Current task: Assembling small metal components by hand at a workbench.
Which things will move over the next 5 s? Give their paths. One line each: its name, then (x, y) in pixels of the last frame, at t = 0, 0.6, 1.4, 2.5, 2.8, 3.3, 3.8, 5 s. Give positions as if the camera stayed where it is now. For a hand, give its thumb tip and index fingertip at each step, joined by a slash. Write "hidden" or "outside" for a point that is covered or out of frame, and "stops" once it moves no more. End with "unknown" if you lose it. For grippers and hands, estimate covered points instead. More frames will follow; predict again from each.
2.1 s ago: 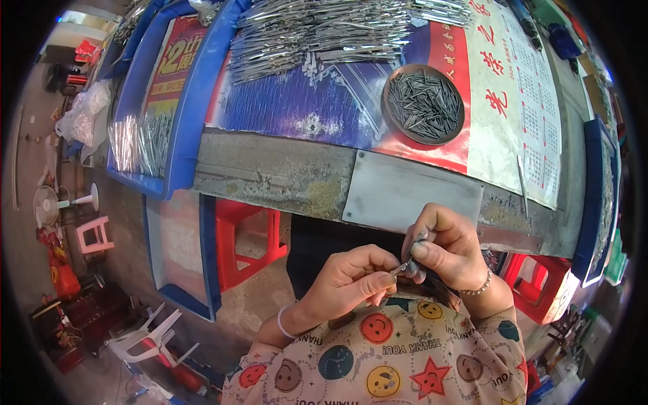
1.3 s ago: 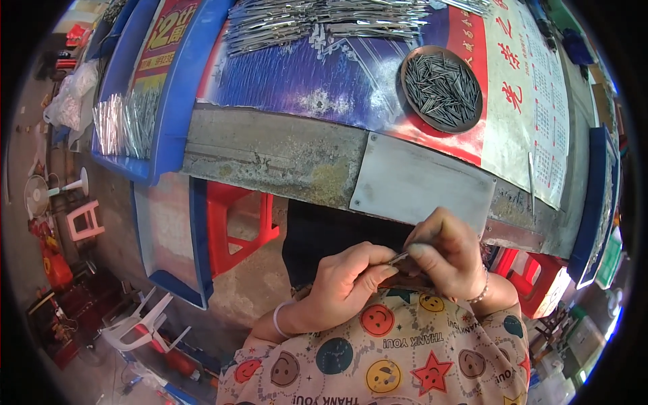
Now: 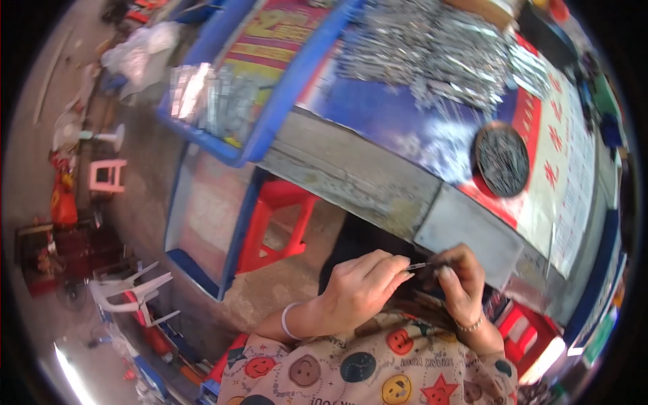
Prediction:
slim silver metal rods: (415, 266) hidden hidden (432, 278) (435, 285) (439, 288) (436, 288) (431, 287)
left hand: (400, 272)/(400, 258) (223, 101)/(213, 101) (218, 107)/(212, 100) (437, 287)/(440, 273) (438, 291)/(441, 279) (436, 292)/(444, 282) (433, 293)/(441, 283) (427, 290)/(438, 280)
right hand: (443, 268)/(439, 265) (435, 279)/(440, 275) (501, 154)/(500, 139) (495, 267)/(486, 267) (480, 287)/(474, 279) (473, 286)/(476, 276) (470, 291)/(472, 279) (463, 285)/(469, 274)

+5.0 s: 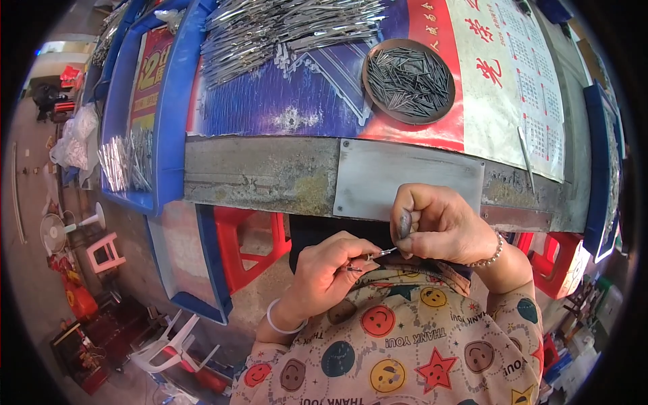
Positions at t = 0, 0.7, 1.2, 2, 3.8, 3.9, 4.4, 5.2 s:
slim silver metal rods: (371, 257) (375, 265) (363, 288) (363, 282) (133, 213) (218, 265) (348, 256) (360, 260)
left hand: (368, 261)/(374, 248) (371, 264)/(372, 251) (367, 274)/(381, 282) (368, 266)/(381, 272) (143, 193)/(131, 194) (242, 250)/(225, 240) (357, 265)/(356, 247) (375, 262)/(371, 251)
right hand: (401, 247)/(403, 233) (401, 254)/(402, 246) (392, 247)/(396, 250) (385, 238)/(395, 244) (440, 159)/(441, 148) (428, 107)/(425, 87) (428, 84)/(432, 76) (441, 128)/(435, 112)

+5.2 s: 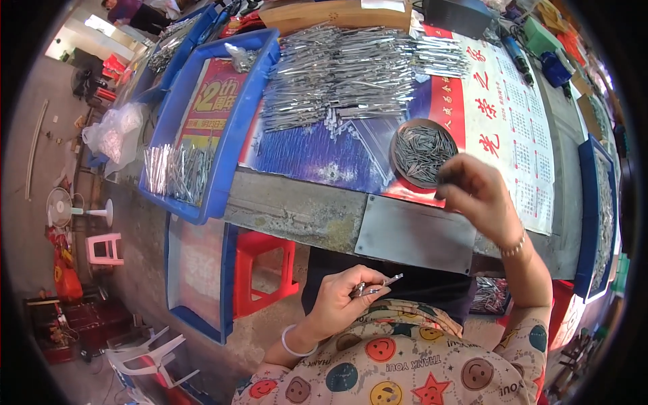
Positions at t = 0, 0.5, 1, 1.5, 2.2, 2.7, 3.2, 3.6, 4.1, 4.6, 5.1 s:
slim silver metal rods: (373, 288) (382, 288) (382, 290) (381, 293) (381, 295) (378, 294) (379, 298) (384, 296) (387, 296) (389, 293) (422, 195)
left hand: (384, 290)/(382, 282) (387, 290)/(387, 282) (389, 292)/(385, 288) (387, 295)/(387, 287) (381, 284)/(379, 277) (384, 295)/(387, 298) (384, 286)/(388, 297) (390, 285)/(396, 297) (394, 287)/(402, 297) (395, 283)/(405, 294) (430, 188)/(429, 199)
right hand: (445, 190)/(442, 178) (418, 257)/(419, 260) (415, 259)/(416, 262) (421, 264)/(419, 265) (404, 273)/(410, 269) (406, 271)/(409, 271) (404, 263)/(405, 266) (409, 263)/(410, 267) (413, 264)/(413, 268) (416, 260)/(415, 264) (480, 251)/(486, 244)

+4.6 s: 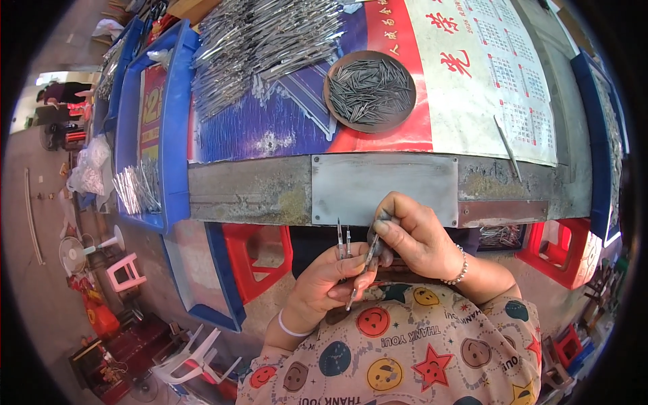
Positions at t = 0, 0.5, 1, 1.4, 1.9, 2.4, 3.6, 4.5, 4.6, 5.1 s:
slim silver metal rods: (359, 265) (349, 153) outside (396, 3) outside hidden hidden hidden hidden hidden
slim silver metal rods: hidden hidden hidden hidden hidden hidden (170, 156) (198, 234) (274, 224) (346, 237)
left hand: (360, 255)/(379, 264) (357, 140)/(363, 154) (389, 3)/outside (373, 17)/(369, 8) outside (146, 364)/(117, 334) (184, 171)/(181, 172) (202, 238)/(200, 230) (276, 232)/(274, 221) (341, 251)/(348, 240)
right hand: (378, 226)/(381, 229) (464, 199)/(471, 189) (450, 210)/(462, 199) (447, 218)/(458, 202) (452, 201)/(460, 195) (472, 184)/(474, 183) (460, 173)/(466, 179) (417, 144)/(411, 133) (394, 106)/(380, 87) (391, 86)/(385, 81)

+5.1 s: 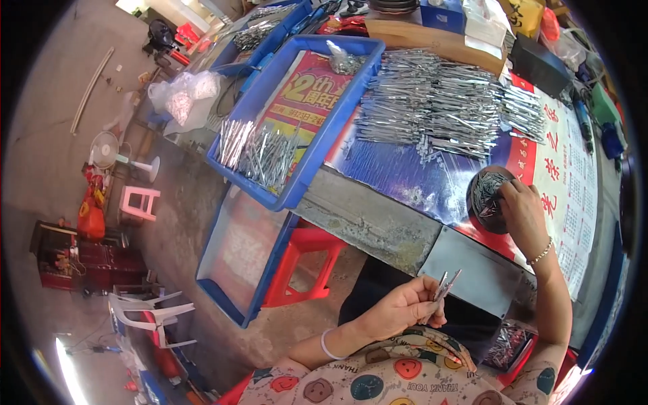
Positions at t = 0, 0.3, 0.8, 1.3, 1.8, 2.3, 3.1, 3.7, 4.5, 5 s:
slim silver metal rods: (441, 294) (439, 291) (439, 298) (436, 307) (432, 308) (432, 308) (428, 366) (422, 319) (427, 313) (425, 314)
left hand: (434, 303)/(440, 297) (438, 298)/(446, 296) (433, 303)/(439, 299) (428, 309)/(431, 305) (426, 309)/(428, 304) (426, 307)/(427, 302) (423, 349)/(430, 342) (425, 329)/(421, 326) (425, 321)/(422, 316) (422, 321)/(420, 320)
right hand: (507, 201)/(506, 195) (511, 199)/(512, 193) (491, 259)/(487, 243) (470, 302)/(462, 295) (468, 311)/(471, 299) (465, 311)/(468, 298) (436, 334)/(438, 326) (435, 327)/(439, 320) (449, 303)/(451, 306) (451, 302)/(452, 307)

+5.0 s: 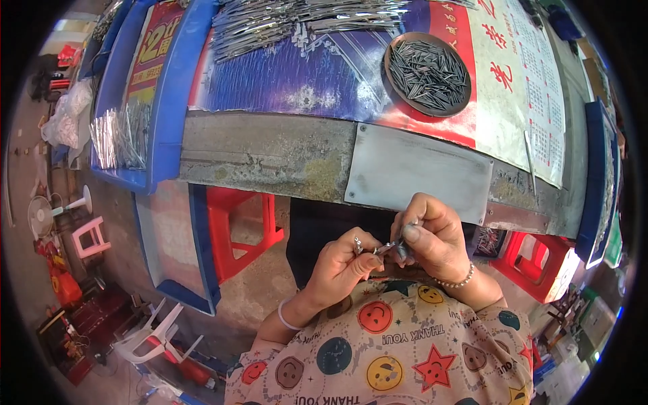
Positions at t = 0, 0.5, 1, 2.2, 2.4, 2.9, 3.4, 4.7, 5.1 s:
slim silver metal rods: (377, 250) (378, 254) (374, 261) (376, 262) (378, 261) (364, 252) (378, 238) (397, 250) (396, 250)
long pointed metal tool: (531, 162) (531, 162) (531, 162) (531, 162) (531, 162) (528, 157) (526, 153) (484, 218) (481, 220)
left hand: (377, 258)/(376, 255) (376, 261)/(377, 261) (376, 263)/(370, 256) (379, 266)/(375, 260) (382, 267)/(379, 260) (376, 260)/(378, 255) (390, 246)/(388, 239) (402, 257)/(402, 248) (402, 257)/(401, 251)
right hand: (406, 229)/(410, 233) (399, 232)/(406, 235) (396, 240)/(408, 242) (402, 234)/(407, 238) (413, 227)/(416, 234) (468, 105)/(470, 97) (534, 163)/(539, 139) (504, 217)/(492, 206) (496, 220)/(486, 206)

